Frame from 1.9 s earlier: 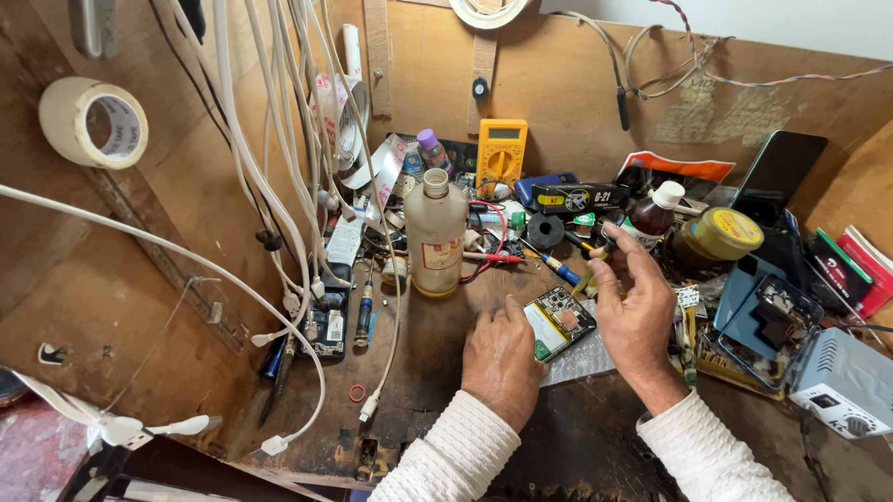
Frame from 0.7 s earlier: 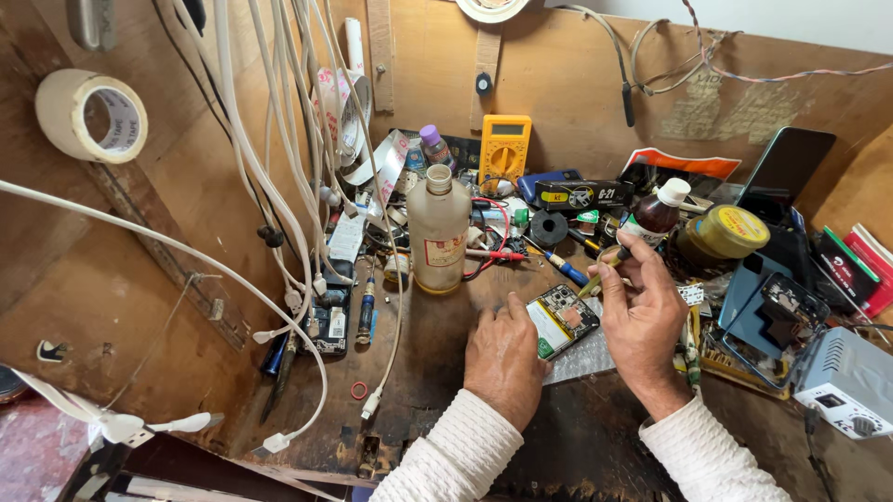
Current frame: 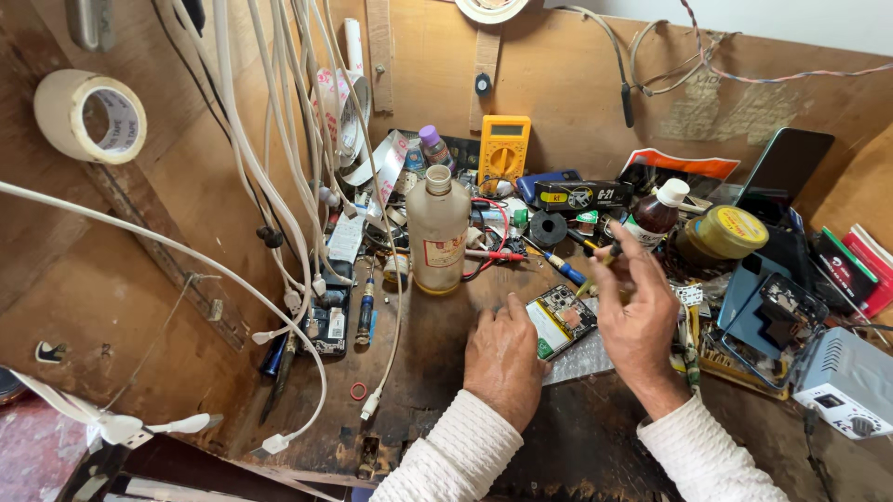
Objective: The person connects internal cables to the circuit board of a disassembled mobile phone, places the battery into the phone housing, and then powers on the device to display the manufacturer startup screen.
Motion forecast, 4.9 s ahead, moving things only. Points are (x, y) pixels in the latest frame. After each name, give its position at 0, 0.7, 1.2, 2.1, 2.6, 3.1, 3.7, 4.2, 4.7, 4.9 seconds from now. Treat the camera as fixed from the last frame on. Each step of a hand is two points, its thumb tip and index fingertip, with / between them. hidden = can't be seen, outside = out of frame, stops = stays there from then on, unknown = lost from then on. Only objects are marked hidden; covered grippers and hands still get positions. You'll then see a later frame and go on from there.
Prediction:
realme smartphone with open back: (554, 323) (553, 323) (553, 324) (551, 324) (556, 326) (556, 330) (557, 299) (558, 299) (544, 313) (543, 317)
thin yellow-handled tool: (597, 271) (597, 269) (618, 253) (586, 281) (661, 314) (680, 289) hidden hidden hidden hidden
left hand: (545, 373)/(507, 298) (543, 371)/(507, 297) (542, 372)/(507, 300) (543, 371)/(509, 304) (545, 371)/(510, 299) (543, 374)/(515, 292) (563, 340)/(511, 274) (563, 302)/(515, 266) (485, 276)/(533, 268) (502, 279)/(531, 274)
right hand: (598, 267)/(613, 227) (590, 266)/(611, 224) (615, 255)/(630, 213) (576, 292)/(573, 267) (643, 323)/(662, 323) (682, 302)/(679, 279) (627, 308)/(632, 299) (586, 302)/(571, 297) (570, 306)/(560, 294) (566, 311)/(563, 298)

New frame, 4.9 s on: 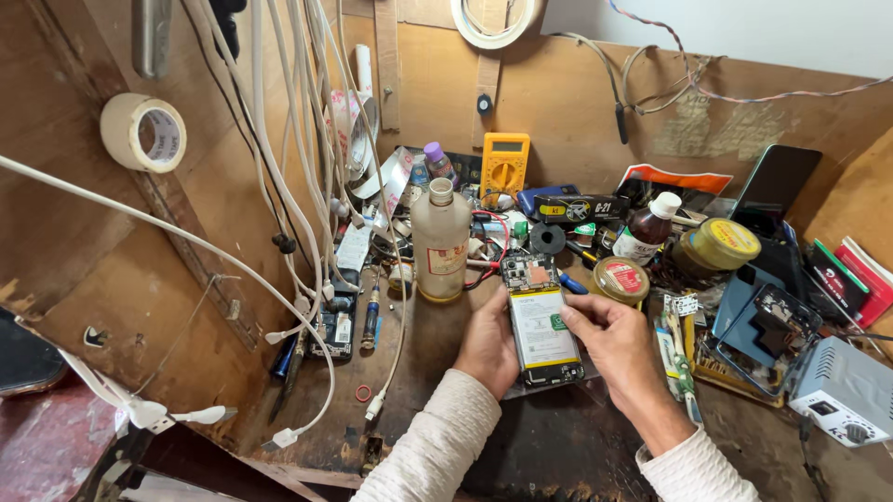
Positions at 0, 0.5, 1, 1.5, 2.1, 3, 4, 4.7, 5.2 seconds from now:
realme smartphone with open back: (541, 321) (543, 329) (546, 330) (546, 331) (546, 332) (545, 331) (546, 299) (555, 307) (559, 302)
left hand: (502, 285)/(530, 281) (523, 301)/(520, 279) (530, 306)/(527, 287) (527, 302)/(530, 290) (527, 302)/(534, 291) (529, 297)/(531, 290) (501, 250)/(524, 251) (519, 237)/(530, 249) (529, 237)/(530, 228)
right hand: (564, 315)/(560, 303) (551, 296)/(561, 286) (547, 299)/(559, 292) (538, 297)/(561, 292) (538, 300)/(563, 292) (536, 298)/(564, 287) (565, 337)/(553, 299) (579, 333)/(557, 301) (575, 313)/(570, 304)

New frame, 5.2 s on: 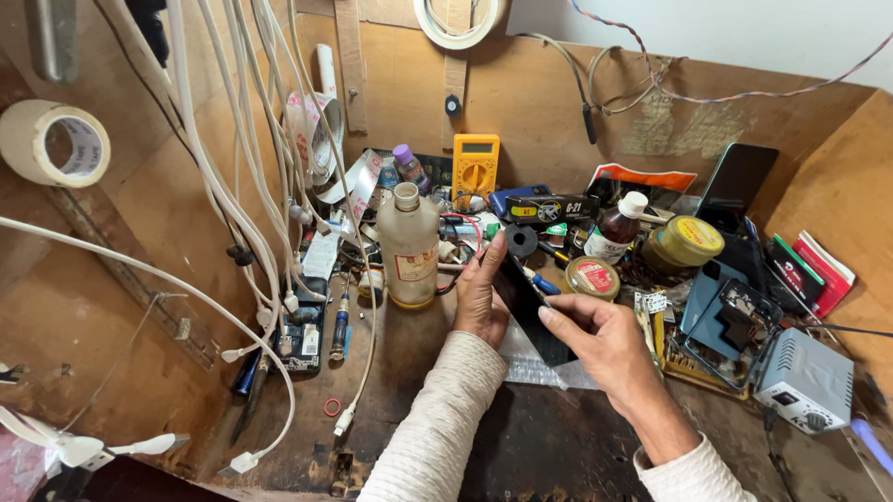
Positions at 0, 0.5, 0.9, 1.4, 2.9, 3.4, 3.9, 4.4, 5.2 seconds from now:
right hand: (547, 317)/(542, 308) (557, 291)/(547, 287) (536, 278)/(532, 279) stops

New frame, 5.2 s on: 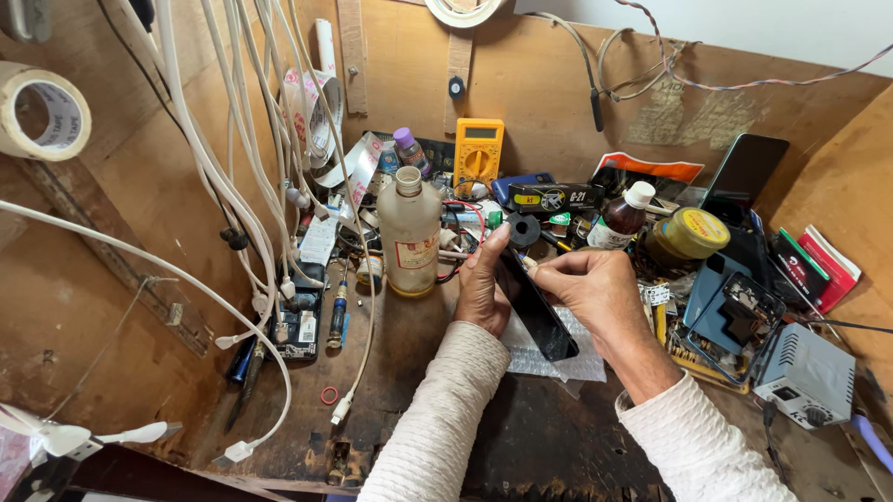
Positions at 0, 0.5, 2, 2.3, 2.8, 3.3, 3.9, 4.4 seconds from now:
realme smartphone with open back: (534, 304) (534, 304) (553, 290) (553, 291) (533, 299) (526, 311) (511, 333) (518, 333)
left hand: (500, 233)/(510, 230) (500, 235)/(509, 230) (498, 200)/(534, 211) (487, 205)/(541, 229) (509, 285)/(526, 280) (503, 293)/(516, 287) (505, 294)/(512, 297) (523, 301)/(522, 300)
right hand: (535, 270)/(536, 272) (536, 270)/(535, 273) (587, 300)/(566, 303) (594, 307)/(570, 303) (577, 315)/(560, 310) (582, 325)/(552, 322) (593, 322)/(571, 322) (634, 322)/(627, 318)

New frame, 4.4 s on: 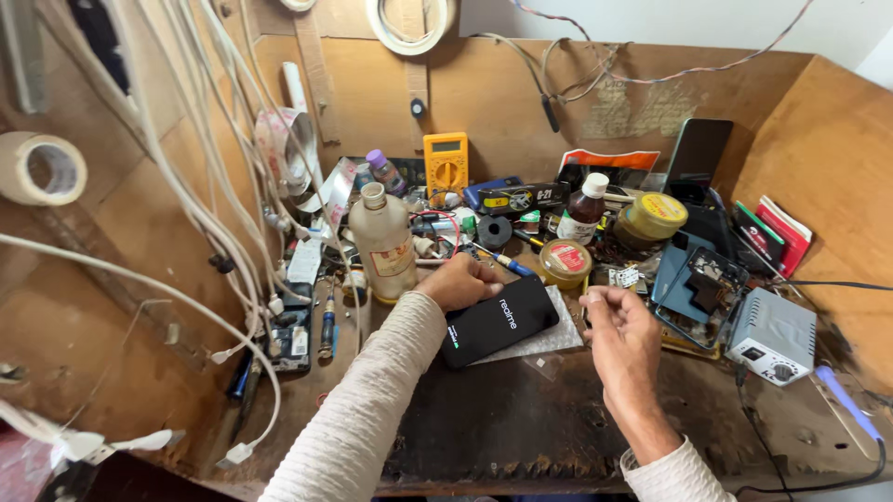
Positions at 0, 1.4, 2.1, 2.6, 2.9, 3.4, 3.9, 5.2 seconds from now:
realme smartphone with open back: (498, 322) (489, 317) (488, 310) (485, 315) (478, 315) (471, 317) (475, 314) (479, 318)
left hand: (498, 292)/(498, 291) (486, 356)/(461, 258) (492, 344)/(458, 253) (489, 343)/(447, 255) (472, 353)/(427, 270) (462, 360)/(413, 287) (459, 361)/(412, 286) (465, 362)/(429, 285)
right hand: (594, 296)/(589, 294) (545, 315)/(551, 283) (544, 321)/(549, 290) (549, 317)/(553, 288) (550, 317)/(552, 285) (514, 328)/(516, 291) (554, 313)/(565, 284) (551, 351)/(558, 317)

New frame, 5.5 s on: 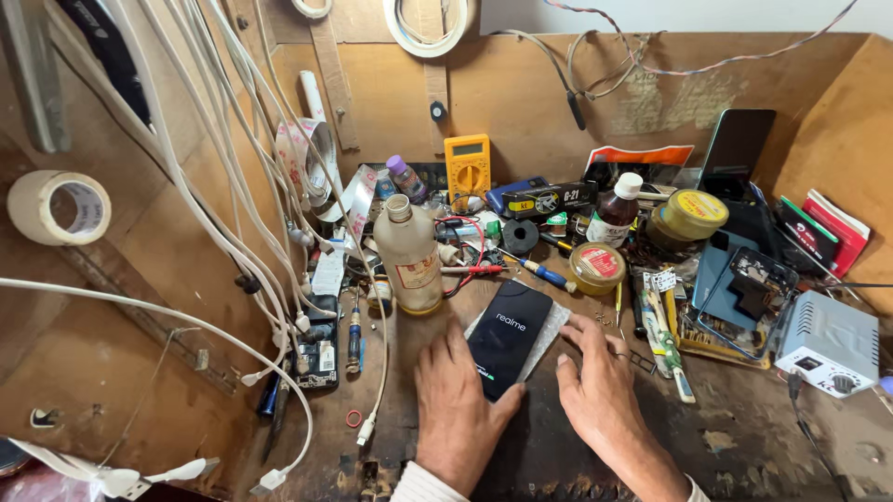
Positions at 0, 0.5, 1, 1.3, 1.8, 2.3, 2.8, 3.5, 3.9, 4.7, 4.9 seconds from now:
realme smartphone with open back: (505, 336) (510, 332) (521, 332) stops
left hand: (520, 388)/(451, 316) (535, 395)/(461, 322) (538, 406)/(477, 329) (523, 395)/(484, 327) (494, 343)/(493, 300) (479, 332)/(486, 306) stops
right hand: (565, 359)/(572, 321) (567, 350)/(571, 310) (561, 360)/(564, 323) (562, 364)/(565, 324) (566, 350)/(567, 314) (566, 349)/(556, 322) (559, 352)/(551, 327) (559, 358)/(560, 328) stops

